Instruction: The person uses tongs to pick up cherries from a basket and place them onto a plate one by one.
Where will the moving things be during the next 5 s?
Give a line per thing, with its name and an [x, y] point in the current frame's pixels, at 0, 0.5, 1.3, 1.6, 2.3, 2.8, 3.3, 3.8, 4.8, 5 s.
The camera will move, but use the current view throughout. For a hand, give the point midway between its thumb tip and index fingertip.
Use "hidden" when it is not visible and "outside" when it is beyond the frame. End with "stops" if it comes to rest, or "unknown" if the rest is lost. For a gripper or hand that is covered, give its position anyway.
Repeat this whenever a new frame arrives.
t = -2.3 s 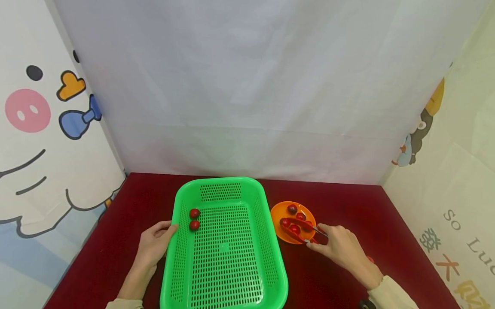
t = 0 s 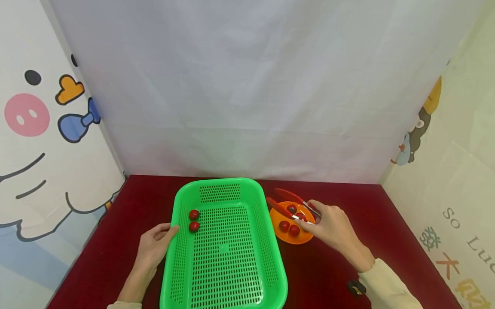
red-tipped metal tongs: [303, 212] [288, 208] [265, 210] [258, 212] [243, 218] [234, 221] [225, 224] [220, 226] [224, 220] [226, 219]
red cherry tomato: [194, 227] [194, 227] [194, 227] [194, 227] [194, 227] [194, 227] [194, 227] [194, 227] [198, 220] [201, 217]
right hand: [296, 213] [281, 211] [263, 213] [257, 214] [239, 218] [233, 223] [223, 225] [220, 228] [221, 221] [224, 220]

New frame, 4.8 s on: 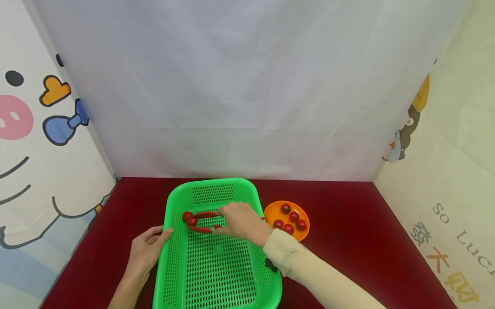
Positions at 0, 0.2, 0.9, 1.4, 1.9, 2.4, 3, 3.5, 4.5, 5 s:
red-tipped metal tongs: [218, 221] [220, 220] [227, 218] [236, 216] [247, 214] [261, 210] [275, 204] [287, 206] [297, 219] [296, 226]
red cherry tomato: [192, 221] [194, 219] [201, 215] [209, 210] [220, 205] [233, 197] [248, 188] [261, 187] [273, 205] [271, 214]
right hand: [215, 222] [218, 221] [227, 222] [237, 221] [246, 214] [260, 212] [271, 208] [282, 208] [291, 220] [290, 225]

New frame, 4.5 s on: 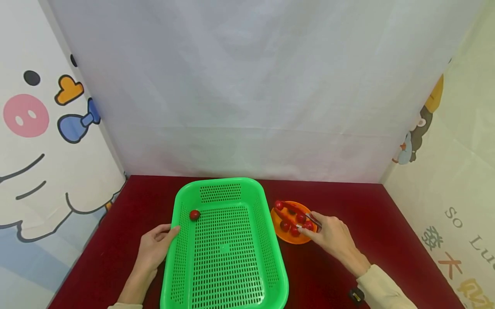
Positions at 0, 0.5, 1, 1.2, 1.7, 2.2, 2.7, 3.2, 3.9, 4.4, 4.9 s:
red-tipped metal tongs: [304, 220] [303, 227] [303, 228] [303, 228] [304, 228] [305, 221] [302, 211] [291, 204] [275, 206] [265, 206] [255, 207]
red cherry tomato: [279, 205] [277, 214] [277, 217] stops
right hand: [298, 220] [297, 226] [297, 226] [297, 226] [298, 225] [298, 217] [295, 209] [284, 206] [274, 210] [262, 210] [253, 211]

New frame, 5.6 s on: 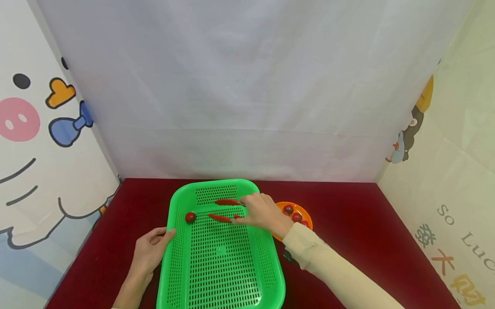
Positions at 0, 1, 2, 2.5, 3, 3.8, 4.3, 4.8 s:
red-tipped metal tongs: [239, 212] [227, 214] [214, 219] [216, 218] [222, 215] [233, 209] [244, 208] [255, 208]
red cherry tomato: [190, 218] [190, 218] [191, 218] [192, 216] [198, 213] [207, 204] [218, 199] [226, 197]
right hand: [237, 214] [225, 217] [214, 221] [216, 220] [221, 217] [234, 212] [244, 211] [252, 208]

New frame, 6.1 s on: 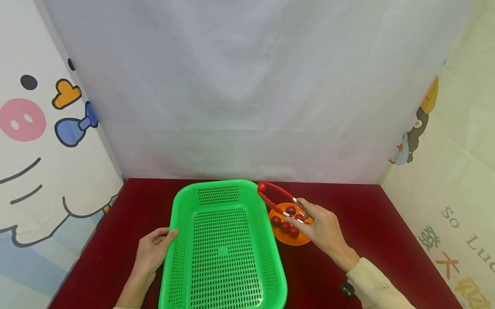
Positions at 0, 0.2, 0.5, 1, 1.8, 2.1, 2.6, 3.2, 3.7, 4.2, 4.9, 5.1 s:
red-tipped metal tongs: [289, 208] [295, 209] [303, 213] [308, 219] [307, 222] [307, 222] [311, 223] [326, 223] [343, 229] [357, 242] [359, 249] [359, 250]
red cherry tomato: [262, 186] [268, 188] [277, 192] [282, 203] [283, 215] stops
right hand: [286, 209] [291, 211] [298, 213] [301, 220] [301, 220] [301, 220] [305, 221] [318, 221] [332, 227] [345, 241] [350, 246] [351, 247]

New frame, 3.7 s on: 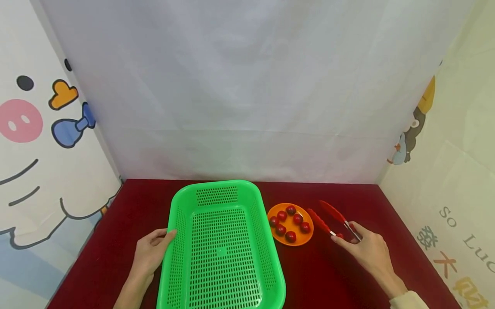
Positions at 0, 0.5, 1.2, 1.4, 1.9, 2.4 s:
red-tipped metal tongs: [341, 229] [355, 242] [358, 249] [358, 250] stops
left hand: [176, 226] [175, 225] [175, 226] [175, 226] [175, 225] [176, 214]
right hand: [330, 227] [343, 240] [348, 246] [349, 247] [352, 242] [360, 222]

